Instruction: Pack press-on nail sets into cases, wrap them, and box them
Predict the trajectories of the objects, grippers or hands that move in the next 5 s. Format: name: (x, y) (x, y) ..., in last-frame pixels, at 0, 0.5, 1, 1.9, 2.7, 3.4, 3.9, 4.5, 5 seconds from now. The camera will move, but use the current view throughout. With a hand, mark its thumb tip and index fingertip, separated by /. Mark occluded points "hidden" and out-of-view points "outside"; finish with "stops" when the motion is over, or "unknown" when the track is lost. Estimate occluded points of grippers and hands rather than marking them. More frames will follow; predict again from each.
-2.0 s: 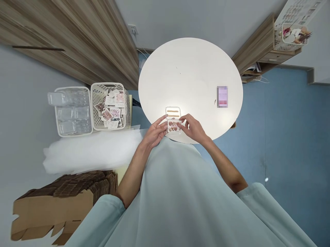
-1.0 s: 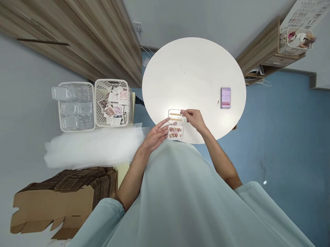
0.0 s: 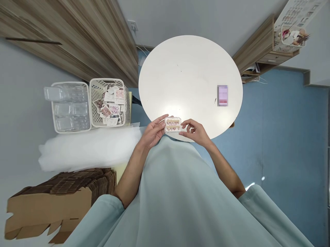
press-on nail card: (173, 125) (173, 126) (167, 124) (160, 118) stops
clear plastic nail case: (173, 124) (173, 126) (168, 123) (160, 117) stops
white foam wrapping sheet: hidden hidden hidden hidden hidden (77, 152) (60, 161) (143, 117) (186, 107)
left hand: (166, 122)/(169, 115) (167, 124)/(168, 115) (163, 129)/(162, 121) (158, 120)/(155, 120) (111, 147)/(104, 145) (104, 149)/(111, 146) (108, 151)/(113, 149) (149, 125)/(149, 120) (180, 106)/(175, 103)
right hand: (179, 132)/(181, 126) (179, 130)/(179, 135) (171, 129)/(173, 133) (164, 121)/(165, 126) (131, 134)/(133, 134) (115, 144)/(116, 143) (98, 145)/(105, 144) (172, 104)/(173, 108) (203, 111)/(203, 116)

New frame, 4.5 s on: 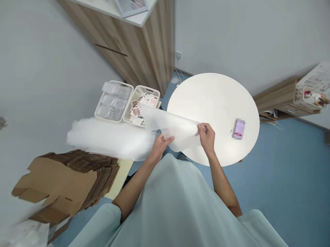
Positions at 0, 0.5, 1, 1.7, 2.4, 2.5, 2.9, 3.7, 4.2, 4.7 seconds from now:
press-on nail card: (178, 131) (178, 131) (178, 131) (190, 137) (202, 143) (202, 143) (201, 144) hidden hidden hidden
clear plastic nail case: (178, 131) (178, 131) (178, 131) (181, 132) (202, 143) stops
white foam wrapping sheet: (171, 127) (205, 129) (206, 130) (205, 131) (208, 134) (208, 134) (209, 133) (202, 129) stops
left hand: (173, 135)/(172, 131) (200, 127)/(196, 122) (193, 135)/(191, 131) (177, 136)/(183, 129) (198, 147)/(203, 140) (197, 147)/(203, 139) (195, 147)/(202, 138) (193, 141)/(193, 142) (193, 142)/(192, 142) (197, 142)/(197, 137)
right hand: (199, 125)/(198, 128) (220, 138)/(218, 142) (217, 135)/(216, 138) (215, 136)/(217, 135) (214, 151)/(215, 150) (213, 152)/(214, 152) (211, 151)/(211, 153) (196, 147)/(198, 150) (201, 143)/(202, 145) (201, 144)/(202, 147)

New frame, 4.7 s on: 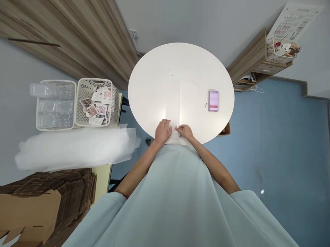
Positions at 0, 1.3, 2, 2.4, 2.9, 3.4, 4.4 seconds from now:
white foam wrapping sheet: (173, 113) (173, 107) (174, 107) (175, 108) (174, 115) (174, 111) (174, 123)
left hand: (170, 127)/(170, 122) (173, 128)/(171, 124) (170, 121)/(167, 115) (172, 122)/(175, 114) (176, 133)/(174, 125) (170, 120)/(170, 122) (175, 138)/(176, 129)
right hand: (176, 128)/(178, 131) (180, 126)/(179, 125) (179, 120)/(180, 118) (176, 125)/(175, 115) (178, 132)/(178, 126) (181, 121)/(180, 121) (178, 137)/(177, 130)

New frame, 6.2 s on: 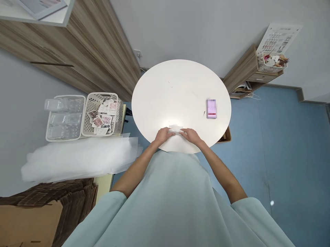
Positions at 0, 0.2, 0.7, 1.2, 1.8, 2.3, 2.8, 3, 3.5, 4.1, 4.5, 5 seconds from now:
white foam wrapping sheet: (175, 130) (177, 128) (174, 129) (153, 132) stops
brown cardboard mailer box: (28, 224) (28, 224) (28, 224) (28, 224) (28, 224) (28, 224) (25, 228) (21, 232) (29, 227) outside (6, 199) (170, 125)
left hand: (174, 133)/(172, 133) (175, 129)/(171, 132) (170, 130)/(167, 129) (150, 137)/(149, 135) (135, 157)/(137, 147) (65, 209)/(66, 200) (52, 226)/(61, 219) (45, 227)/(59, 219) (55, 221)/(66, 214) outside outside (175, 142)/(186, 138)
right hand: (180, 132)/(179, 132) (181, 126)/(180, 127) (181, 129)/(177, 125) (158, 137)/(156, 132) (158, 145)/(156, 142) (107, 175)/(110, 173) (57, 221)/(57, 220) (53, 228)/(51, 226) (71, 214)/(76, 207) (26, 243)/(28, 237) (14, 223)/(50, 197) (192, 132)/(194, 137)

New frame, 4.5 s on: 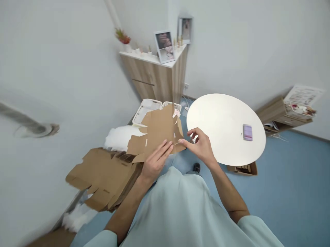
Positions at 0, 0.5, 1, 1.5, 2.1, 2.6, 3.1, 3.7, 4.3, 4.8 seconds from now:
brown cardboard mailer box: (157, 134) (225, 130) (225, 135) (224, 134) (224, 136) (225, 134) stops
left hand: (164, 156)/(175, 146) (224, 144)/(234, 143) (218, 150)/(223, 145) (213, 147)/(215, 145) (211, 143)/(213, 135) (212, 140)/(214, 135) (216, 138)/(214, 138) (216, 139)/(214, 139) stops
right hand: (182, 138)/(187, 135) (241, 138)/(242, 143) (239, 146)/(238, 147) (229, 136)/(233, 130) (224, 149)/(230, 134) (225, 146)/(229, 134) (225, 146)/(230, 134) (224, 149)/(228, 134) (237, 142)/(238, 137) (236, 144)/(235, 145)

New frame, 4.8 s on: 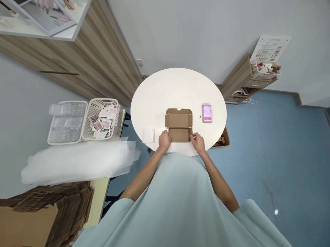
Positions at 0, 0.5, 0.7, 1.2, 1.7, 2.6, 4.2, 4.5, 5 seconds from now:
white foam wrapping sheet: (148, 136) (148, 136) (148, 136) (148, 135) (151, 135) (180, 134) (178, 135) stops
left hand: (168, 137)/(169, 135) (169, 137)/(169, 135) (168, 137)/(169, 135) (153, 136)/(147, 135) (152, 139)/(146, 137) (175, 133)/(171, 126) (173, 133)/(174, 130) (165, 123)/(158, 116) (170, 120)/(163, 112)
right hand: (191, 136)/(191, 137) (189, 135)/(188, 137) (190, 135)/(189, 136) (192, 137)/(192, 140) (192, 138)/(191, 140) (184, 131)/(185, 128) (184, 130)/(182, 129) (187, 118)/(191, 112) (187, 117)/(191, 109)

